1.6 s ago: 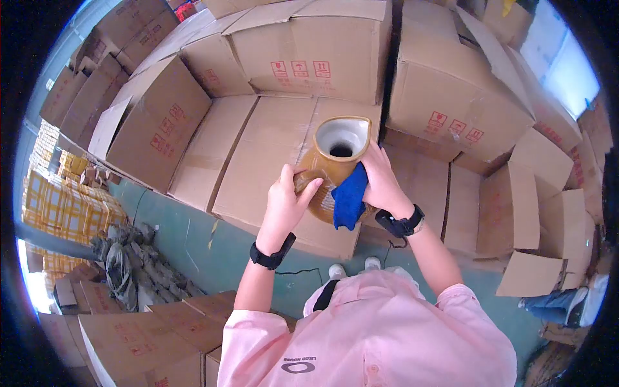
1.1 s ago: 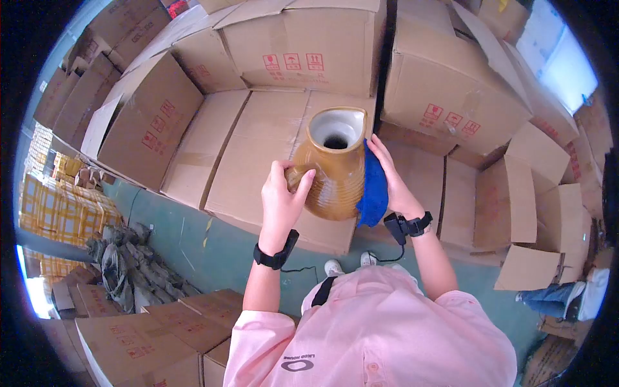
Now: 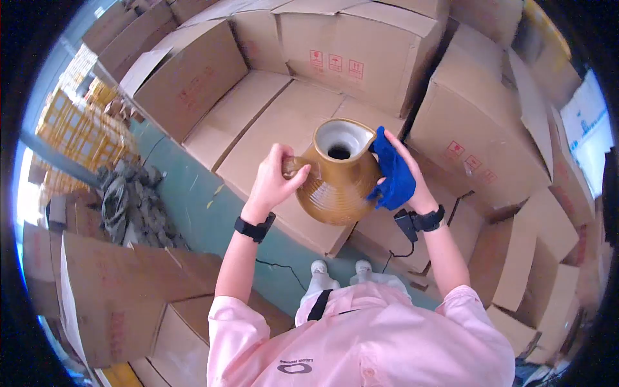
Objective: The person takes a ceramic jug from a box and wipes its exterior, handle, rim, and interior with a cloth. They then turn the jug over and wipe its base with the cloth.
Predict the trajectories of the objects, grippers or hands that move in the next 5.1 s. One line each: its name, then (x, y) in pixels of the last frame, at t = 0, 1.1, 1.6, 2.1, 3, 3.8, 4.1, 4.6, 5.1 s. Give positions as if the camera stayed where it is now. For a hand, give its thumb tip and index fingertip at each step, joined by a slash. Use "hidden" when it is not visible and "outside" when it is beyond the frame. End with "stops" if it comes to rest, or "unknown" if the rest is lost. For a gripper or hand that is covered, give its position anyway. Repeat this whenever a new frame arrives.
blue cloth: (392, 172) (335, 178) (338, 177) (329, 173) (327, 169) (344, 170) (353, 165) (329, 147) (336, 156)
left hand: (306, 167)/(291, 155) (302, 150)/(298, 158) stops
right hand: (376, 184)/(386, 132) (340, 164)/(312, 155) (365, 190)/(312, 158) (329, 172)/(312, 149) (345, 173)/(312, 136) (355, 174)/(354, 155) (366, 166)/(363, 155) (338, 149)/(329, 131) (313, 187)/(329, 161)

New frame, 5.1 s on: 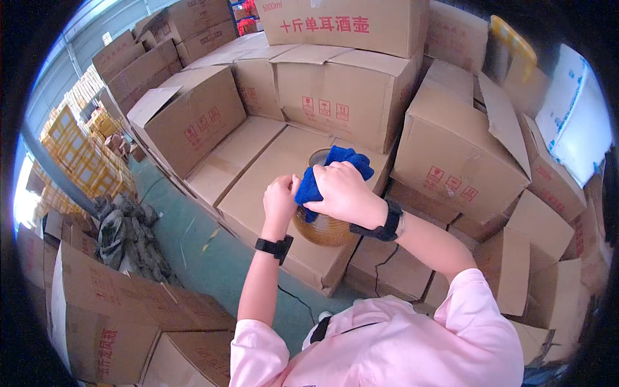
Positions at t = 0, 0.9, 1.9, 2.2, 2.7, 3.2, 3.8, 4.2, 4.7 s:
blue cloth: (327, 176) (320, 192) (330, 169) (336, 168) (341, 169) (355, 179) (343, 158) (348, 171) (344, 187)
left hand: (297, 177)/(294, 186) (298, 174)/(294, 183) (298, 176)/(295, 185) (298, 177)/(294, 186) (297, 175)/(294, 187) (297, 176)/(294, 190) (297, 179)/(293, 189) (297, 178)/(292, 192) (289, 190)/(290, 186)
right hand: (309, 202)/(321, 181) (324, 187)/(331, 179) (342, 168)/(300, 168) (330, 160)/(300, 165) (326, 163)/(317, 156) (343, 165)/(347, 164) (330, 143)/(331, 134) (342, 179)/(348, 160) (336, 209)/(348, 184)

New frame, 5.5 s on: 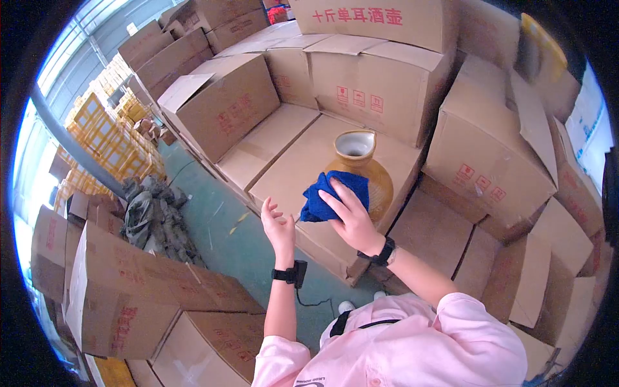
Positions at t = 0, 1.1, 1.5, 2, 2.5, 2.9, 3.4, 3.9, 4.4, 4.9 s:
blue cloth: (334, 195) (334, 191) (344, 206) (370, 204) (358, 197) (355, 224) (355, 214) (366, 186) (380, 190) (381, 219)
left hand: (285, 206)/(289, 212) (309, 188)/(302, 176) (315, 193)/(313, 180) (323, 196)/(315, 174) (316, 180)/(318, 181) (319, 180)/(318, 187) (321, 174)/(318, 188) stops
right hand: (332, 218)/(323, 191) (317, 220)/(308, 208) (344, 225)/(332, 212) (369, 222)/(371, 198) (340, 221)/(337, 197) (349, 243)/(339, 234) (354, 231)/(345, 219) (355, 178)/(371, 150) (376, 191)/(389, 172) (392, 209)/(383, 201)

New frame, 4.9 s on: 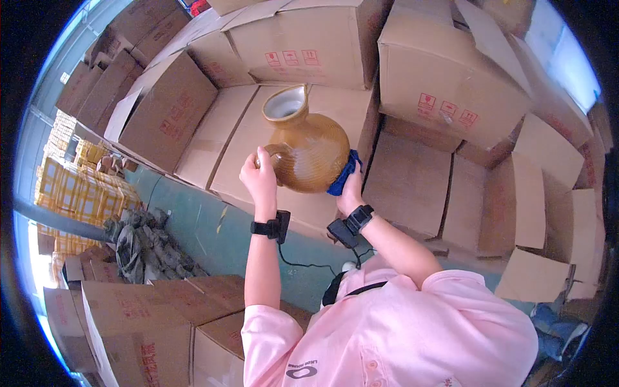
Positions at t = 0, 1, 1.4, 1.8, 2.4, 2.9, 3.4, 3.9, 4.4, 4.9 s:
brown ceramic jug: (306, 144) (301, 145) (301, 144) (302, 143) (306, 141) (307, 142) (301, 156) (303, 157) (298, 158) (290, 161)
blue cloth: (345, 173) (321, 137) (316, 138) (320, 137) (351, 149) (350, 162) (346, 146) (340, 142) (335, 153) (314, 159)
left hand: (260, 148)/(264, 160) (259, 149)/(265, 156) (259, 150)/(265, 159) (260, 151)/(266, 162) (258, 149)/(269, 159) (257, 149)/(267, 164) (246, 147)/(250, 163) (303, 166)/(276, 149) (306, 155)/(270, 141) (288, 160)/(264, 141)
right hand: (354, 160)/(342, 154) (301, 153)/(314, 117) (294, 133)/(294, 116) (307, 146)/(302, 117) (349, 136)/(339, 133) (352, 142)/(335, 143) (337, 149)/(332, 129) (329, 144)/(322, 125) (323, 160)/(324, 136) (305, 178)/(302, 141)

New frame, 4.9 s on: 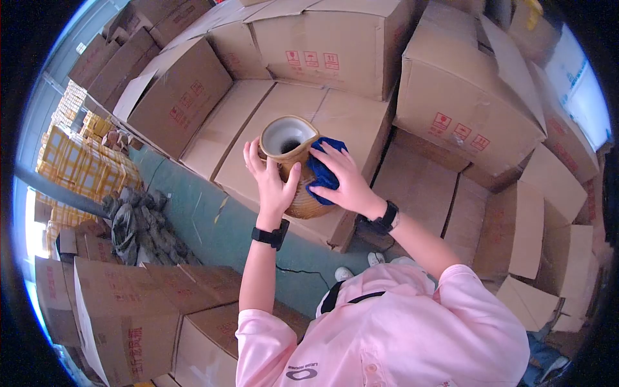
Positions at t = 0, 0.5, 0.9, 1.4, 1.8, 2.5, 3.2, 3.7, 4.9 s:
blue cloth: (326, 169) (317, 161) (323, 164) (327, 167) (341, 160) (354, 180) (332, 155) (351, 169) (353, 188)
left hand: (299, 166)/(277, 144) (290, 164)/(281, 146) (292, 165)/(281, 148) (293, 165)/(279, 149) (294, 165)/(280, 148) (293, 163)/(278, 148) (293, 163)/(278, 148) (293, 164)/(279, 148) (298, 178)/(282, 162)
right hand: (314, 187)/(316, 150) (303, 164)/(302, 142) (308, 169)/(305, 141) (315, 167)/(314, 140) (331, 154)/(332, 138) (353, 166)/(345, 156) (317, 152)/(308, 139) (344, 147)/(330, 149) (353, 174)/(344, 162)

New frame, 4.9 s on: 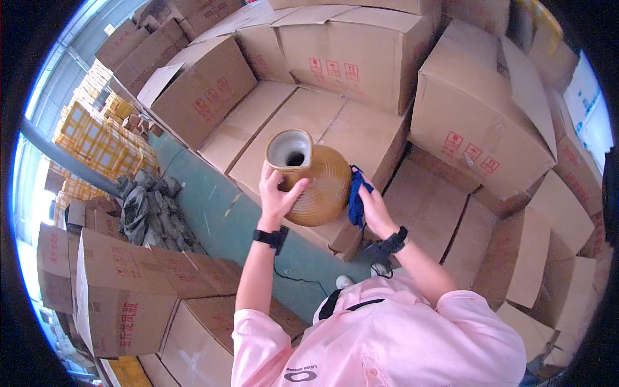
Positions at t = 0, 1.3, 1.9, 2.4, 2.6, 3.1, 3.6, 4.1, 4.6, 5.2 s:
blue cloth: (358, 196) (307, 153) (299, 156) (301, 155) (302, 156) (307, 154) (316, 170) (323, 170) (352, 179) (352, 196)
right hand: (359, 183)/(352, 170) (292, 157)/(299, 128) (295, 184)/(288, 140) (297, 184)/(286, 133) (297, 183)/(286, 133) (303, 182)/(295, 130) (308, 195)/(307, 150) (317, 190)/(311, 154) (345, 169)/(339, 163) (350, 182)/(347, 173)

